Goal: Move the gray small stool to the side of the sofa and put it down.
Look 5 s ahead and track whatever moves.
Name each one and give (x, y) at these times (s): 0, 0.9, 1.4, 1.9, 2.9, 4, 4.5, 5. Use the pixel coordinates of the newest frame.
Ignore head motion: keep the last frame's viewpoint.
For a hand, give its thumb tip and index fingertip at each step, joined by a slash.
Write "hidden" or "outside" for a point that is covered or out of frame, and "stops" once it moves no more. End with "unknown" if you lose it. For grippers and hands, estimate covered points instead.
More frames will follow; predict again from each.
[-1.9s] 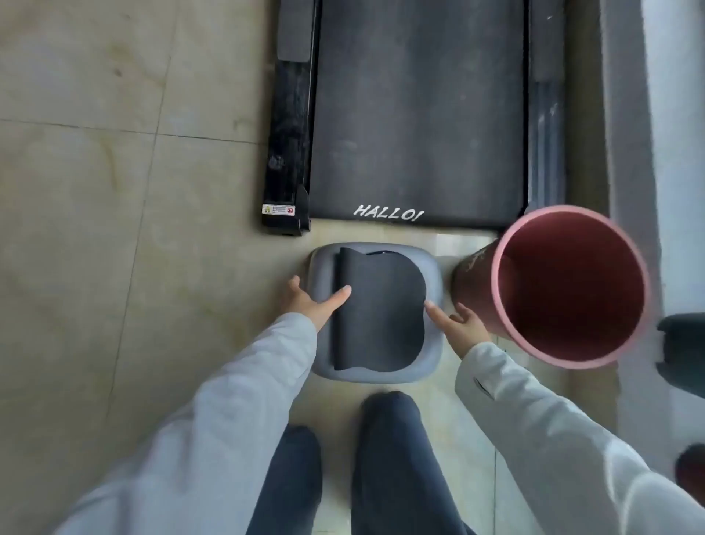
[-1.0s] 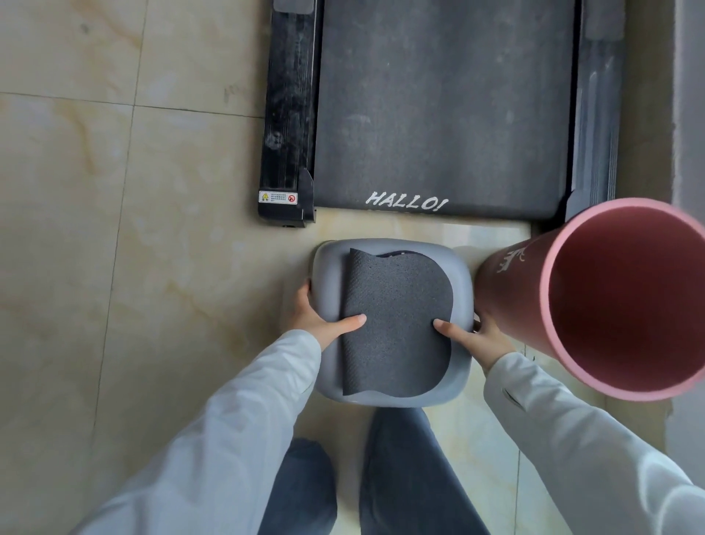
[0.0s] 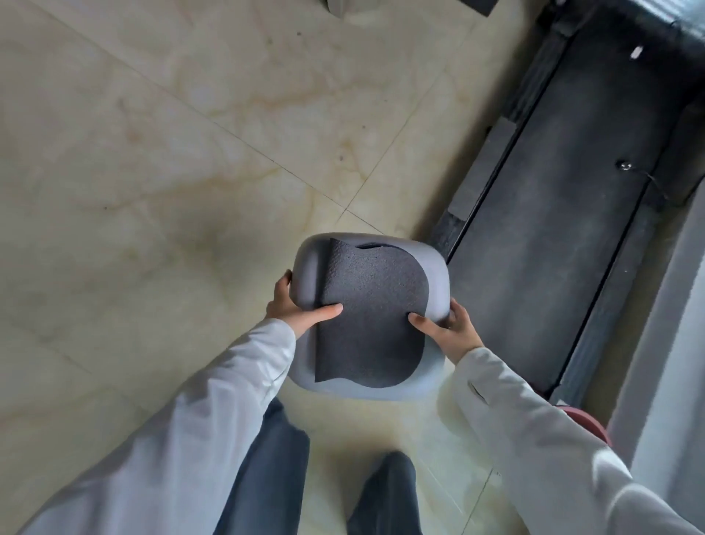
small gray plastic stool: (369, 315) (156, 74) outside outside outside outside outside outside
dark Hello Kitty cushion mat: (370, 313) (158, 70) outside outside outside outside outside outside
left hand: (341, 308)/(291, 271) (88, 30)/(65, 55) outside outside outside outside outside outside
right hand: (404, 317)/(431, 298) (197, 51)/(250, 54) outside outside outside outside outside/(213, 5) outside/(223, 12)

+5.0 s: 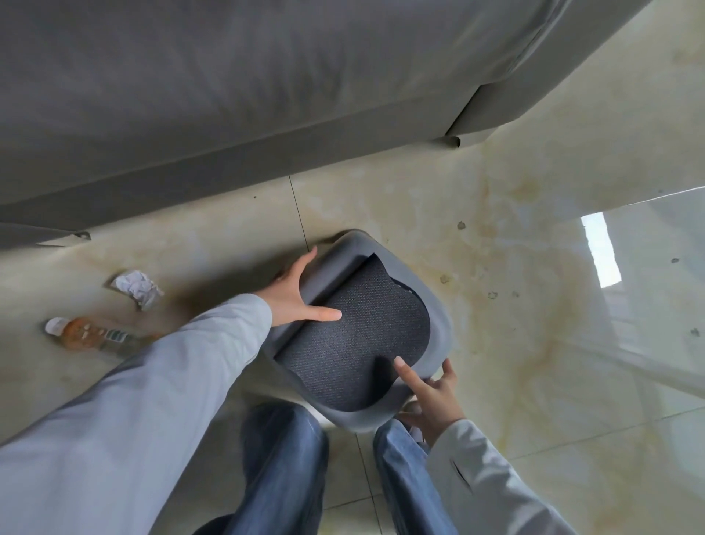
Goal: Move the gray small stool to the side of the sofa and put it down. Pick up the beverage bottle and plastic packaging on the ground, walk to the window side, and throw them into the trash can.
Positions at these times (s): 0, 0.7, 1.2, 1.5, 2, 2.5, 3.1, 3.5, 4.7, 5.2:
small gray plastic stool: (358, 331) (333, 329) (322, 322) (318, 318) (288, 277) stops
dark Hello Kitty cushion mat: (357, 335) (329, 337) (314, 326) (310, 321) (281, 290) stops
orange-labeled beverage bottle: (108, 338) (108, 338) (108, 338) (108, 338) (108, 338) (108, 338) (119, 341) (98, 364) hidden hidden
crumpled plastic packaging: (138, 288) (138, 288) (138, 288) (138, 288) (138, 288) (138, 288) (158, 284) (104, 317) hidden hidden
left hand: (339, 315)/(316, 246) (285, 337)/(239, 289) (268, 332)/(234, 308) (262, 327)/(231, 304) (103, 390)/(98, 377) outside/(4, 435) (97, 330)/(118, 341) (84, 354)/(91, 363) unknown
right hand: (390, 362)/(431, 351) (372, 333)/(411, 293) (350, 310)/(377, 268) (343, 309)/(379, 265) (237, 325)/(286, 272) (36, 345)/(104, 321) (159, 287)/(194, 283) (122, 315)/(118, 323) unknown

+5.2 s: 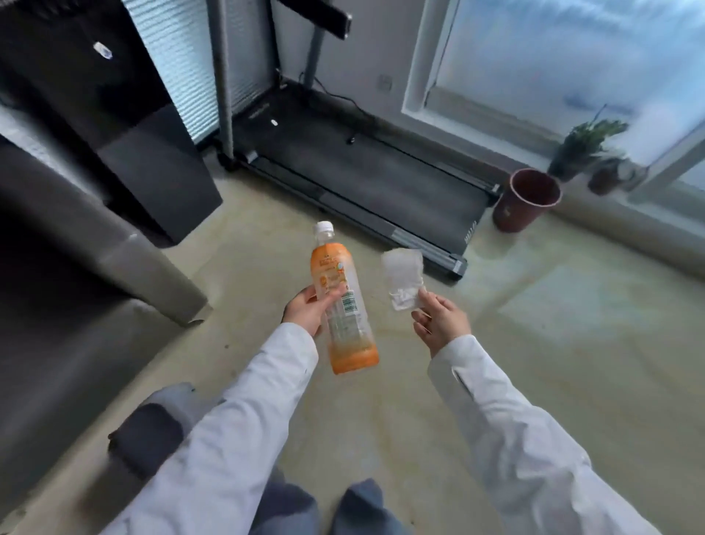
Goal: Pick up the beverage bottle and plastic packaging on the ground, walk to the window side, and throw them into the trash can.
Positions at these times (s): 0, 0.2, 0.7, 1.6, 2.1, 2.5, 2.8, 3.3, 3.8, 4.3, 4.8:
orange-labeled beverage bottle: (343, 300) (434, 285) (565, 225) (703, 182) (695, 134) (667, 102) (627, 107) (556, 182) (531, 207) stops
crumpled plastic packaging: (403, 278) (516, 277) (663, 224) outside outside outside (702, 79) (589, 161) (552, 187) (555, 167) hidden
left hand: (343, 284)/(334, 281) (450, 267)/(430, 270) (599, 203)/(583, 204) outside outside outside/(683, 79) (664, 73)/(642, 85) (574, 155)/(562, 164) (544, 181)/(532, 191) (547, 164)/(542, 175) (523, 153)/(519, 166)
right hand: (418, 289)/(421, 295) (527, 291)/(530, 296) (667, 242)/(674, 243) outside outside outside outside (598, 162)/(597, 164) (559, 188)/(559, 190) (569, 169)/(568, 173) (539, 152)/(538, 156)

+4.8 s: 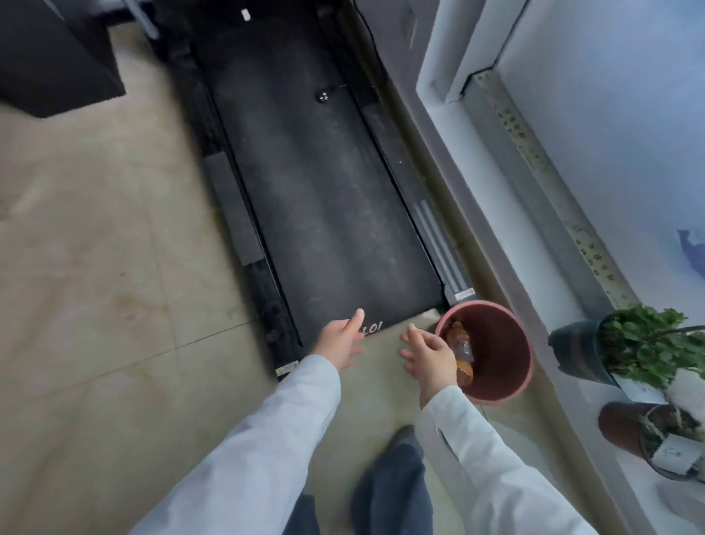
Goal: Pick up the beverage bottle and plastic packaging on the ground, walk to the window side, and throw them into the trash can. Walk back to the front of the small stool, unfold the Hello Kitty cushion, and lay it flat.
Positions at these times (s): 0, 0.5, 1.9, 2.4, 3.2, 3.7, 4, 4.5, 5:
left hand: (361, 309)/(361, 321) outside outside outside outside outside outside outside outside
right hand: (409, 326)/(407, 330) (7, 392)/outside outside outside outside outside outside outside outside

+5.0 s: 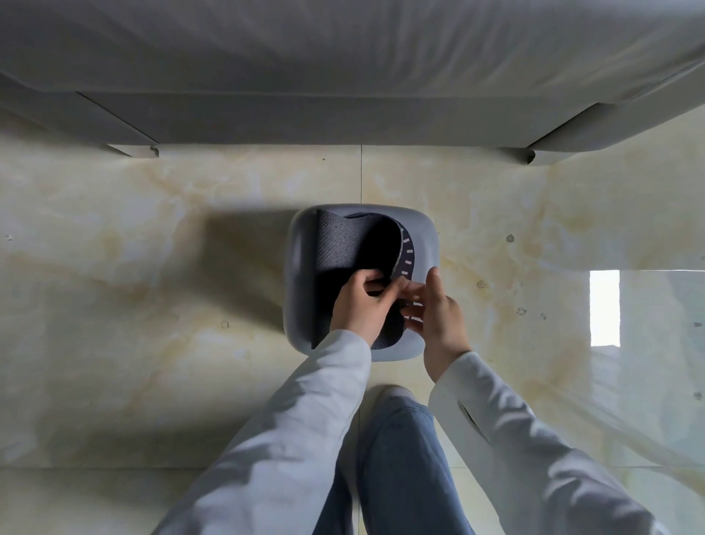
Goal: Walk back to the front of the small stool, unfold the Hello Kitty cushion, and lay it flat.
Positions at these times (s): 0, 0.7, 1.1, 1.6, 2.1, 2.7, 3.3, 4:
dark Hello Kitty cushion mat: (361, 274) (363, 274) (361, 272) (366, 275) (365, 281) stops
left hand: (402, 277)/(387, 274) (399, 285)/(390, 273) (404, 286)/(388, 275) (375, 284)/(375, 280) (259, 277)/(255, 273) (268, 287)/(266, 283) (270, 279)/(247, 257) (349, 290)/(349, 251)
right hand: (431, 268)/(393, 283) (416, 275)/(408, 278) (429, 264)/(400, 275) (400, 276)/(410, 277) (464, 287)/(465, 288) (455, 285)/(456, 280) (460, 282)/(475, 273) (376, 291)/(385, 255)

